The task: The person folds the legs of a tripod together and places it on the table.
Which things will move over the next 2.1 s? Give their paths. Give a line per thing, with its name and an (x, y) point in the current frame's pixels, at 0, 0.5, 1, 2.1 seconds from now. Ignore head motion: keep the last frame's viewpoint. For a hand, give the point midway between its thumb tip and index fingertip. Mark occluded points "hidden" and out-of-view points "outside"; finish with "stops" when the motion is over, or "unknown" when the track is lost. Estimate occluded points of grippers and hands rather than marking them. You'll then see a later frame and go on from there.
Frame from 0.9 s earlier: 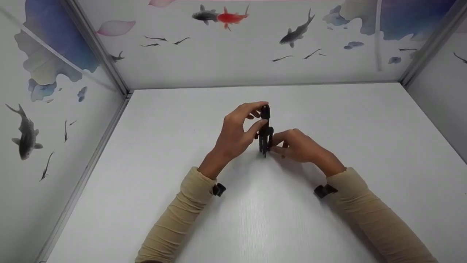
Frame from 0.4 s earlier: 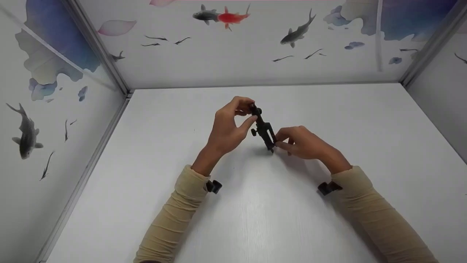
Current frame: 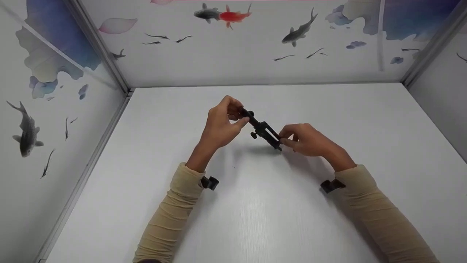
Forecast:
black mini tripod: (261, 129) (260, 132) (258, 139) (258, 142)
left hand: (249, 115) (241, 125) (238, 137) (237, 144)

